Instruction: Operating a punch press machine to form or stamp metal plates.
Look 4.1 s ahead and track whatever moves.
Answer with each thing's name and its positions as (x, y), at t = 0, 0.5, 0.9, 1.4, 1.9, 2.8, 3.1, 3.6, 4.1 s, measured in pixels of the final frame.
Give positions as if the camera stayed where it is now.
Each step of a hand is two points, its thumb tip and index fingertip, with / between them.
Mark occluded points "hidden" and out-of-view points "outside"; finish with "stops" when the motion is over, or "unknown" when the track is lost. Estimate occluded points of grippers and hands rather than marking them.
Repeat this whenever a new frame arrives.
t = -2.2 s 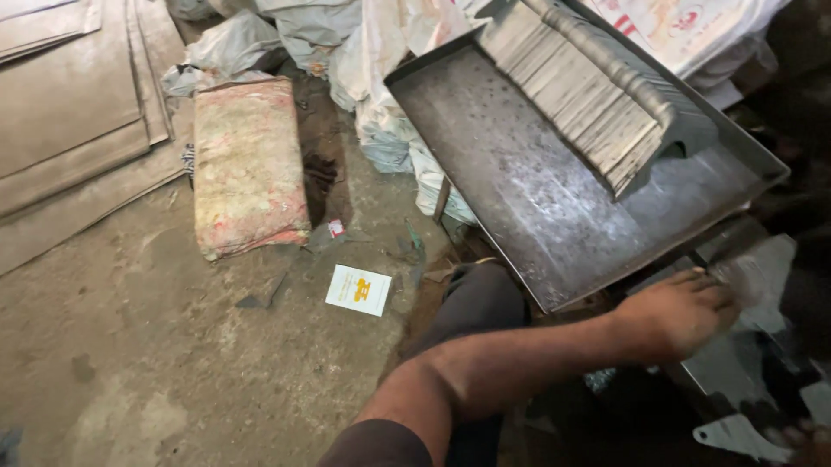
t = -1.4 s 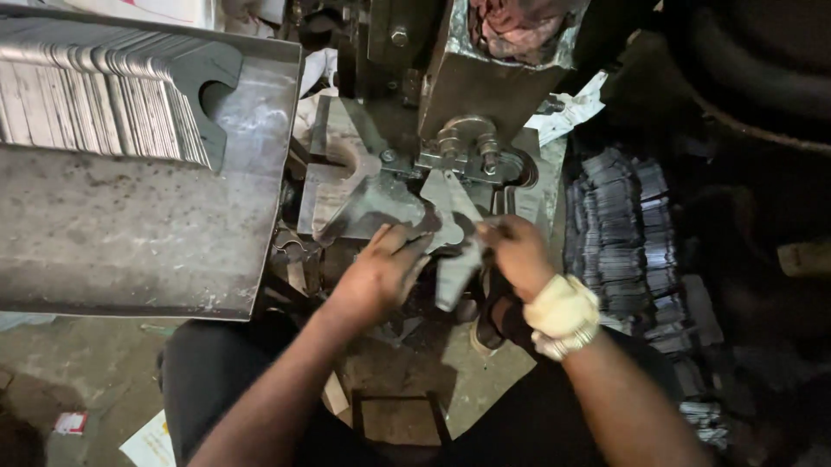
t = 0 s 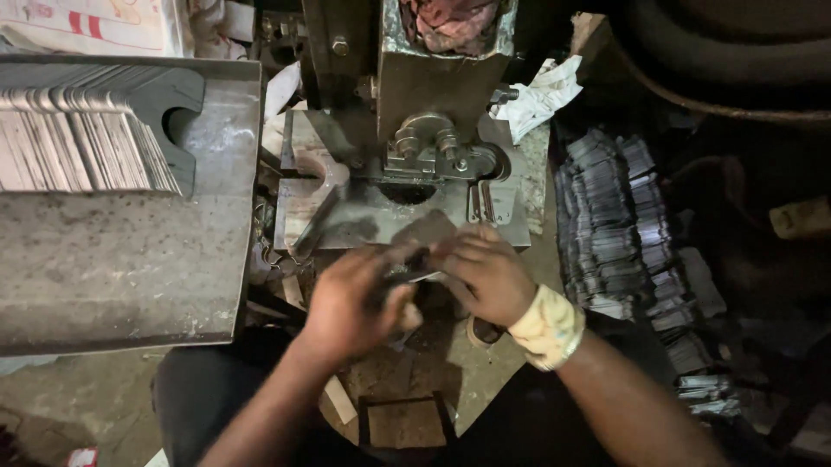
grey winged metal plate: (422, 259) (431, 223) (432, 226) (518, 227) (513, 172) (522, 172) (522, 172) (522, 172) hidden
grey winged metal plate: (332, 174) (332, 174) (354, 176) (437, 218) (438, 217) (446, 246) (429, 228) (426, 226) (545, 210)
grey winged metal plate: hidden hidden hidden (341, 170) (341, 170) (341, 170) (341, 170) (403, 204) (447, 218)
left hand: (405, 284)/(403, 247) (322, 211)/(321, 179) (342, 217)/(347, 190) (415, 266)/(426, 235) (420, 264)/(433, 226) (351, 218)/(330, 178) (325, 212)/(320, 183) (380, 260)/(390, 226) (432, 258)/(437, 230)
right hand: (445, 267)/(430, 245) (434, 198)/(425, 210) (432, 200)/(423, 212) (524, 217)/(523, 213) (525, 153)/(536, 154) (443, 233)/(436, 237) (432, 202)/(420, 211) (434, 201)/(427, 209) (557, 195)/(556, 193)

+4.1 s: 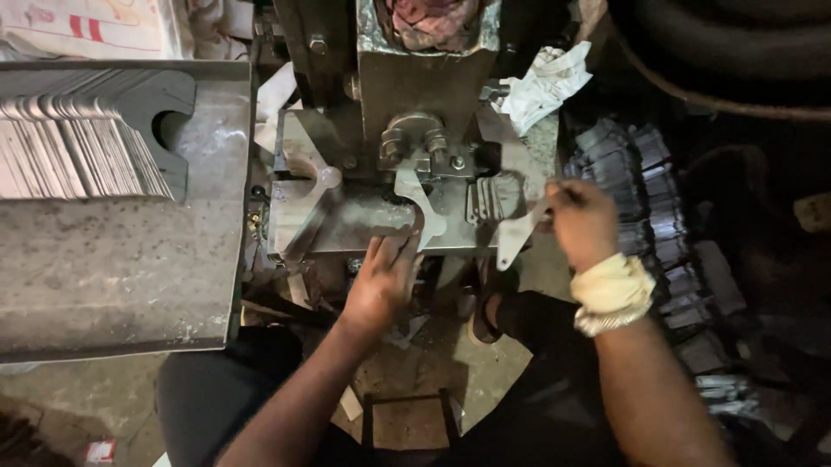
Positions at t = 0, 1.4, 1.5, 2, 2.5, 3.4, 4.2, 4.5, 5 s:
grey winged metal plate: (535, 201) (504, 164) (504, 164) (504, 164) hidden hidden hidden hidden hidden
grey winged metal plate: (428, 219) (419, 231) (411, 222) (411, 225) (511, 212) (514, 161) stops
grey winged metal plate: (323, 176) (323, 176) (323, 176) (332, 182) (424, 212) (421, 214) (414, 220) (416, 219) (447, 235)
grey winged metal plate: hidden hidden hidden hidden (315, 171) (315, 171) (315, 171) (310, 162) (409, 215)
left hand: (415, 263)/(417, 234) (293, 219)/(284, 186) (294, 219)/(282, 189) (322, 246)/(328, 218) (409, 259)/(410, 226) (408, 262)/(412, 228) (291, 220)/(291, 188) (295, 216)/(308, 187) (390, 259)/(397, 229)
right hand: (545, 186)/(544, 183) (420, 207)/(412, 220) (412, 194)/(406, 207) (409, 193)/(402, 206) (521, 205)/(520, 196) (456, 229)/(449, 207) (410, 192)/(404, 205) (412, 192)/(405, 205) (454, 214)/(454, 215)

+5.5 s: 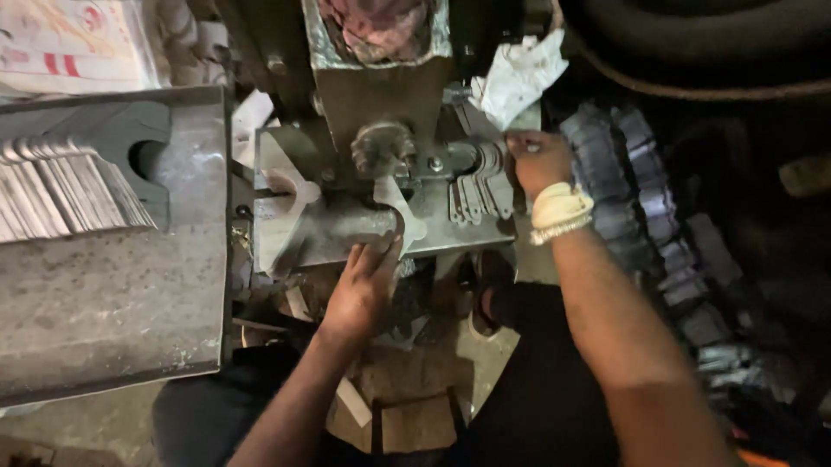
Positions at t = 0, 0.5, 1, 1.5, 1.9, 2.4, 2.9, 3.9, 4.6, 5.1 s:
grey winged metal plate: (500, 162) (479, 163) (462, 163) (462, 163) (462, 163) (462, 163) hidden hidden hidden hidden
grey winged metal plate: (409, 224) (406, 227) (381, 267) (401, 225) (393, 226) (394, 233) (495, 170) (466, 159) stops
grey winged metal plate: (301, 192) (301, 192) (301, 192) (301, 192) (282, 186) (367, 228) (407, 228) (375, 267) (400, 227) (406, 241)
grey winged metal plate: hidden hidden hidden hidden hidden (285, 197) (285, 197) (285, 197) (290, 185) (372, 241)
left hand: (389, 277)/(398, 237) (390, 282)/(396, 250) (391, 326)/(385, 269) (279, 242)/(266, 211) (267, 233)/(263, 207) (349, 288)/(353, 260) (400, 275)/(397, 243) (357, 291)/(350, 253) (281, 247)/(274, 206) (361, 288)/(366, 256)
right hand: (511, 141)/(517, 138) (503, 124)/(491, 137) (404, 290)/(397, 248) (398, 208)/(387, 217) (392, 205)/(381, 213) (400, 213)/(397, 220) (502, 152)/(504, 148) (406, 276)/(388, 257) (397, 205)/(386, 216) (416, 223)/(414, 227)

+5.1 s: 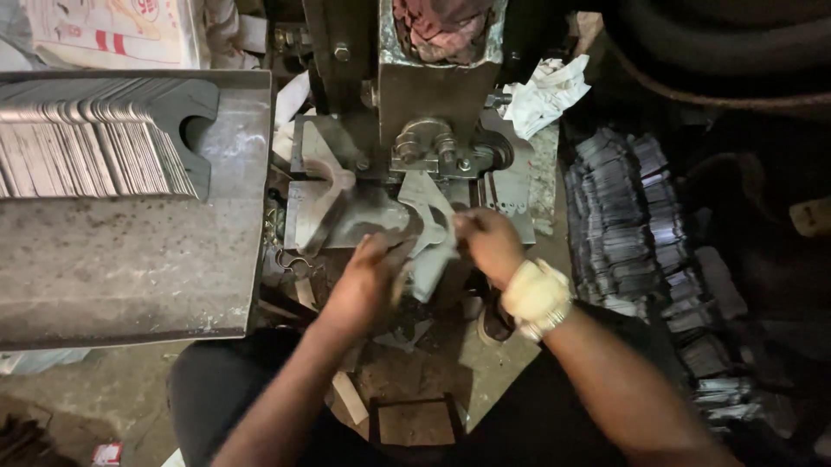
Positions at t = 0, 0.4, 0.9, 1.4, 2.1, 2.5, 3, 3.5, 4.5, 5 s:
grey winged metal plate: (447, 236) (551, 180) (536, 173) (522, 163) (522, 163) (522, 163) hidden hidden hidden hidden
grey winged metal plate: (426, 226) (453, 219) (451, 215) (449, 226) (441, 225) (436, 226) (548, 186) (526, 162) stops
grey winged metal plate: (338, 179) (338, 179) (338, 179) (338, 179) (338, 179) (367, 179) (449, 218) (446, 215) (436, 222) (436, 224)
grey winged metal plate: hidden hidden hidden hidden hidden hidden (353, 176) (353, 176) (353, 176) (405, 204)
left hand: (410, 269)/(419, 239) (441, 260)/(443, 233) (432, 265)/(441, 238) (430, 273)/(437, 245) (341, 214)/(333, 191) (365, 243)/(365, 212) (440, 255)/(438, 227) (431, 257)/(433, 231) (336, 212)/(329, 186) (377, 248)/(384, 223)
right hand: (461, 219)/(457, 223) (565, 164)/(565, 164) (558, 146)/(550, 146) (487, 223)/(508, 184) (443, 201)/(433, 208) (443, 208)/(434, 213) (560, 177)/(559, 174) (530, 148)/(535, 142) (440, 196)/(429, 207) (440, 199)/(431, 202)

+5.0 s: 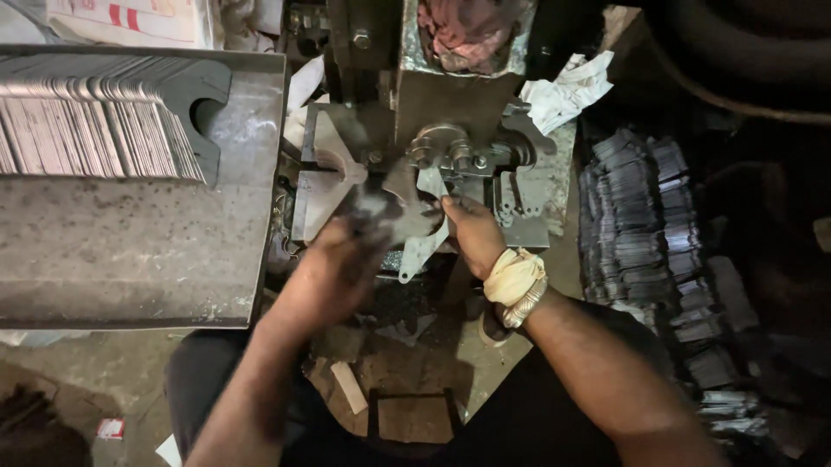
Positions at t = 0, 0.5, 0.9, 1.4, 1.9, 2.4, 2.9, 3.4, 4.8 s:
grey winged metal plate: (440, 226) (563, 206) (543, 161) (530, 169) (531, 158) (531, 158) (531, 158) hidden hidden
grey winged metal plate: (408, 208) (456, 218) (449, 215) (451, 220) (415, 277) (443, 217) (459, 235) (537, 168) (534, 155)
grey winged metal plate: (349, 173) (349, 173) (349, 173) (349, 173) (349, 173) (349, 173) (437, 224) (452, 217) (440, 214)
left hand: (378, 255)/(385, 228) (441, 264)/(446, 230) (427, 266)/(438, 236) (436, 265)/(441, 230) (405, 294)/(407, 237) (339, 211)/(334, 184) (407, 264)/(413, 243) (438, 260)/(442, 232) (332, 213)/(331, 181)
right hand: (444, 200)/(435, 203) (577, 195)/(572, 193) (556, 139)/(560, 131) (561, 125)/(553, 146) (443, 278)/(432, 259) (449, 198)/(438, 207) (470, 217)/(463, 220) (550, 147)/(554, 144) (446, 192)/(436, 204)

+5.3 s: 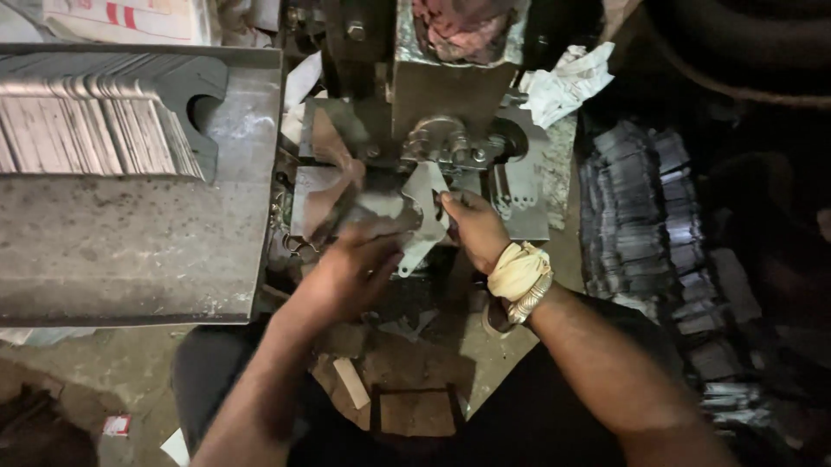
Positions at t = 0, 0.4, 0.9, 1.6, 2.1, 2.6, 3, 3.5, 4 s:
grey winged metal plate: (438, 219) (554, 208) (534, 152) (534, 152) (534, 152) (534, 152) hidden hidden hidden
grey winged metal plate: (422, 205) (453, 211) (446, 209) (423, 247) (443, 212) (432, 223) (555, 206) (532, 160) (532, 160)
rusty winged metal plate: (348, 170) (348, 170) (348, 170) (348, 170) (354, 159) (418, 215) (457, 212) (451, 212) (440, 201)
left hand: (395, 259)/(404, 233) (439, 253)/(442, 223) (428, 256)/(440, 229) (407, 261)/(410, 221) (336, 207)/(335, 178) (383, 259)/(390, 236) (438, 258)/(442, 228) (425, 262)/(438, 225) (432, 261)/(434, 238)
right hand: (450, 197)/(440, 202) (565, 199)/(564, 194) (538, 134)/(545, 130) (454, 262)/(440, 240) (446, 189)/(439, 203) (445, 197)/(435, 203) (563, 201)/(559, 199) (535, 139)/(540, 131) (446, 253)/(435, 213)

